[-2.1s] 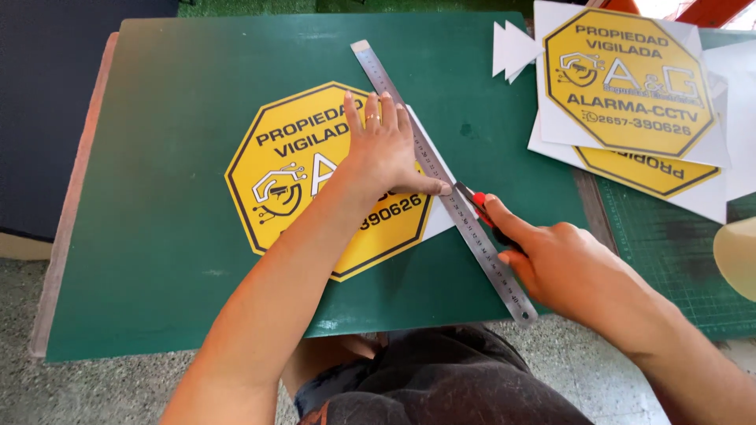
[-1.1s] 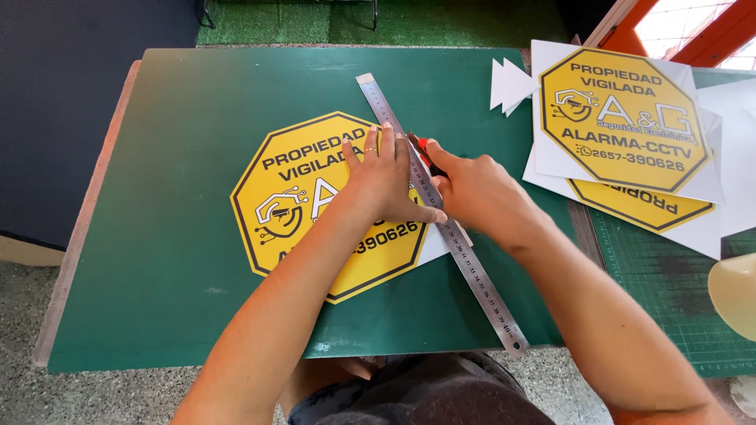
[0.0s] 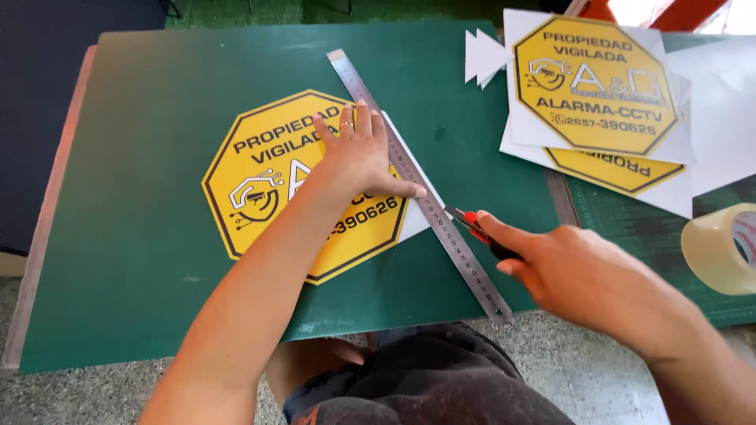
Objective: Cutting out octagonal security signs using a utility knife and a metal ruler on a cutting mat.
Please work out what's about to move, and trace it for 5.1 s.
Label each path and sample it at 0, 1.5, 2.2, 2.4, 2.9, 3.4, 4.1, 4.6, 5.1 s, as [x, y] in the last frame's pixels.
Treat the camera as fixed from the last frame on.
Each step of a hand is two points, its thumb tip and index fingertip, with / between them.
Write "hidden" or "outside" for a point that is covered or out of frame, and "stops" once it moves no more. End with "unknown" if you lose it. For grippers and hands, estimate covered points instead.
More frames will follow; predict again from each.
yellow octagonal security sign: [307, 185] [307, 185] [307, 185] [307, 185] [307, 185] [309, 193] [360, 90] [359, 191] [343, 190]
metal ruler: [416, 183] [414, 181] [415, 184] [417, 183] [430, 174] [462, 150] [463, 154] stops
red and black utility knife: [493, 238] [439, 182] [500, 262] [565, 221] [587, 237] stops
left hand: [426, 195]/[378, 110] [420, 196]/[374, 115] [426, 194]/[374, 110] [428, 191]/[374, 112] [391, 143]/[377, 115] [394, 149]/[379, 115] outside [358, 272]/[358, 262] [350, 267]/[348, 266]
right hand: [506, 266]/[481, 218] [445, 198]/[426, 159] [510, 289]/[488, 234] [567, 255]/[564, 199] [476, 297]/[464, 260] [475, 256]/[495, 206] [456, 108]/[448, 79] [411, 261]/[387, 261] [378, 263]/[365, 260]

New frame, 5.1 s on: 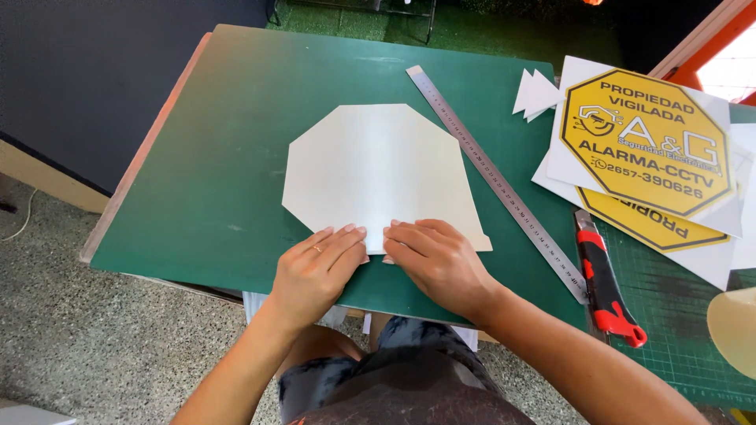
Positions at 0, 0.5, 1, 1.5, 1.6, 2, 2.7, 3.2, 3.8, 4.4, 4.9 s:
yellow octagonal security sign: [376, 179] [376, 172] [376, 170] [376, 170] [373, 169] [332, 136] [352, 218] [349, 208] [342, 206] stops
red and black utility knife: [604, 281] [604, 281] [604, 281] [604, 281] [604, 281] [604, 281] [580, 253] [563, 232] [438, 157] [434, 160] [431, 161]
left hand: [365, 248]/[364, 248] [358, 245]/[365, 245] [352, 245]/[366, 245] [354, 246]/[366, 245] [362, 241]/[365, 242] [376, 221]/[298, 135] [386, 207]/[375, 164] [408, 230]/[407, 147] [400, 222]/[382, 142] stops
right hand: [391, 252]/[381, 247] [382, 248]/[375, 247] [380, 245]/[377, 247] [383, 242]/[378, 246] [377, 236]/[375, 240] [464, 199]/[444, 210] [547, 229]/[574, 200] [572, 225]/[563, 200] [425, 174]/[426, 141] [423, 175]/[418, 142] [421, 176]/[417, 145]

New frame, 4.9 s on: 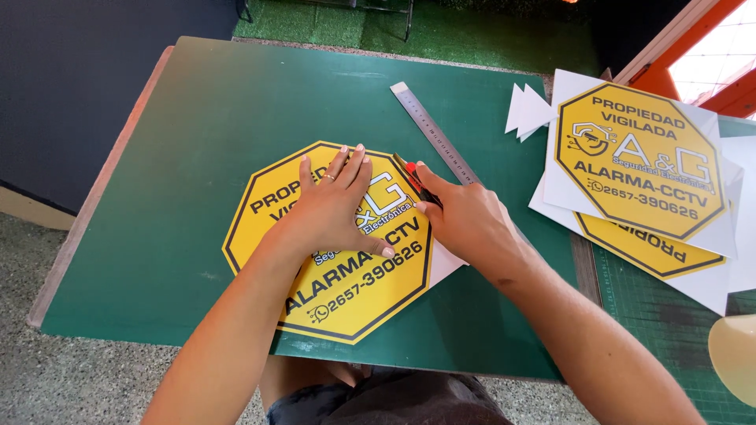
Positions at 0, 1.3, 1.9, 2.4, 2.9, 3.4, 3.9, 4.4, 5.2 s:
red and black utility knife: [426, 191] [430, 198] [431, 209] [446, 226] [464, 253] [482, 276] [503, 298] [435, 196] [421, 194]
right hand: [416, 206]/[410, 171] [432, 216]/[422, 177] [432, 222]/[425, 185] [448, 241]/[438, 201] [475, 272]/[462, 230] [491, 303]/[474, 245] [510, 328]/[495, 265] [439, 213]/[437, 178] [422, 212]/[413, 178]

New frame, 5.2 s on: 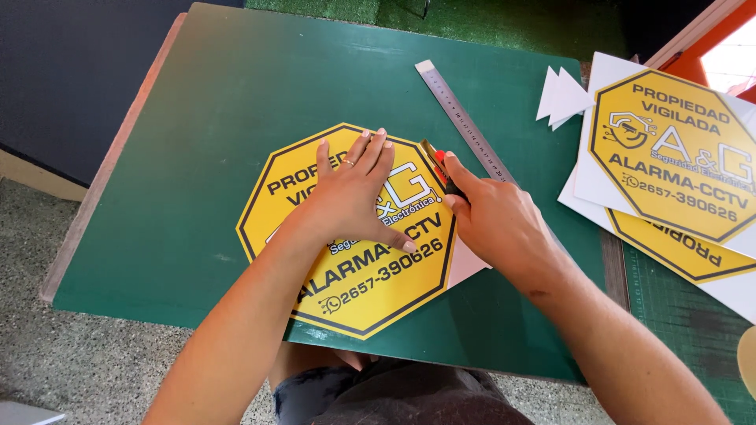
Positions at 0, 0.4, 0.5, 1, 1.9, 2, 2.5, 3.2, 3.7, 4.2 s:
red and black utility knife: [451, 181] [450, 181] [450, 181] [450, 181] [457, 195] [458, 196] [469, 214] [500, 257] [514, 269] [626, 298]
left hand: [418, 251]/[392, 150] [417, 250]/[391, 151] [416, 251]/[392, 151] [415, 252]/[391, 151] [415, 250]/[392, 147] [415, 249]/[392, 147] [414, 251]/[391, 148] [415, 249]/[392, 144] [414, 254]/[396, 146] [385, 222]/[383, 124]
right hand: [448, 199]/[438, 163] [450, 198]/[441, 162] [449, 200]/[439, 163] [451, 194]/[436, 154] [465, 217]/[447, 169] [464, 218]/[447, 170] [479, 236]/[458, 187] [513, 289]/[486, 227] [518, 296]/[517, 244] [617, 333]/[635, 270]

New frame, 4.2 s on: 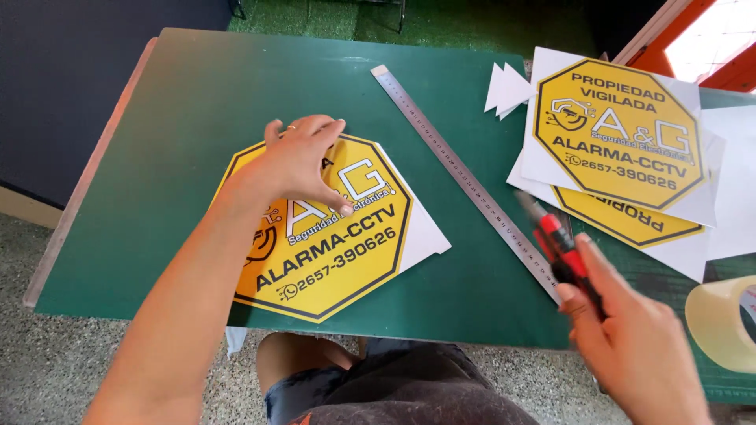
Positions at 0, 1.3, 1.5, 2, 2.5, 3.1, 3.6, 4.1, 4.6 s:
yellow octagonal security sign: [313, 224] [338, 193] [338, 193] [353, 183] stops
red and black utility knife: [571, 262] [537, 239] [433, 268] [360, 276] [356, 273] [369, 283] [398, 291] [417, 297] [427, 299]
left hand: [349, 213]/[342, 123] [330, 322]/[354, 298] [215, 206]/[223, 189] [282, 193]/[273, 153] [297, 194]/[272, 158] [300, 198]/[271, 158] stops
right hand: [564, 295]/[578, 237] [524, 266]/[535, 201] [443, 290]/[413, 245] [369, 296]/[343, 263] [376, 299]/[334, 266] [435, 295]/[348, 276] [465, 305]/[375, 286] [489, 308]/[390, 288] [499, 310]/[402, 292]

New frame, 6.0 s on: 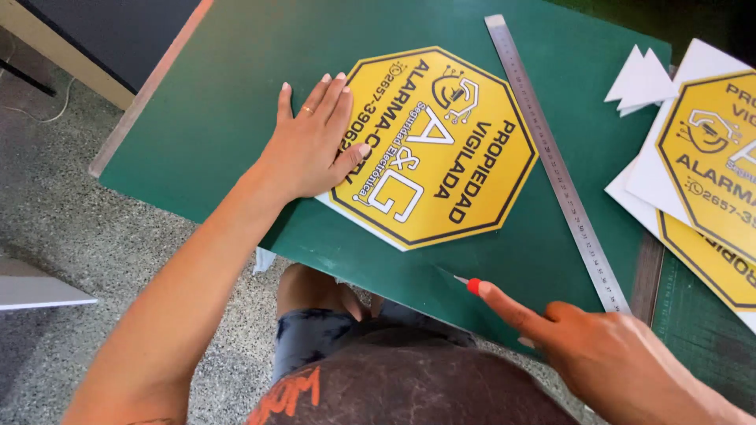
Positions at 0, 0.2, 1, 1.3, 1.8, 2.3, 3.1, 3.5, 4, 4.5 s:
yellow octagonal security sign: [430, 146] [428, 151] [430, 147] [432, 148] [431, 149] [426, 150] [373, 143] [376, 138] [408, 93] [460, 53]
red and black utility knife: [504, 306] [505, 290] [436, 269] [435, 268] [468, 288] [501, 305] [637, 267] [663, 287] stops
left hand: [366, 146]/[349, 91] [365, 146]/[348, 94] [368, 146]/[351, 95] [369, 146]/[352, 94] [369, 150]/[352, 95] [367, 146]/[351, 92] [338, 140]/[284, 62] [311, 75]/[315, 59] [287, 85]/[292, 88] [332, 83]/[332, 91]
right hand: [566, 347]/[482, 285] [527, 329]/[504, 259] [458, 297]/[426, 248] [506, 302]/[418, 250] [537, 328]/[449, 269] [569, 349]/[485, 288] [621, 294]/[656, 253] [451, 293]/[433, 263] [467, 210]/[464, 184] [511, 194]/[526, 174]

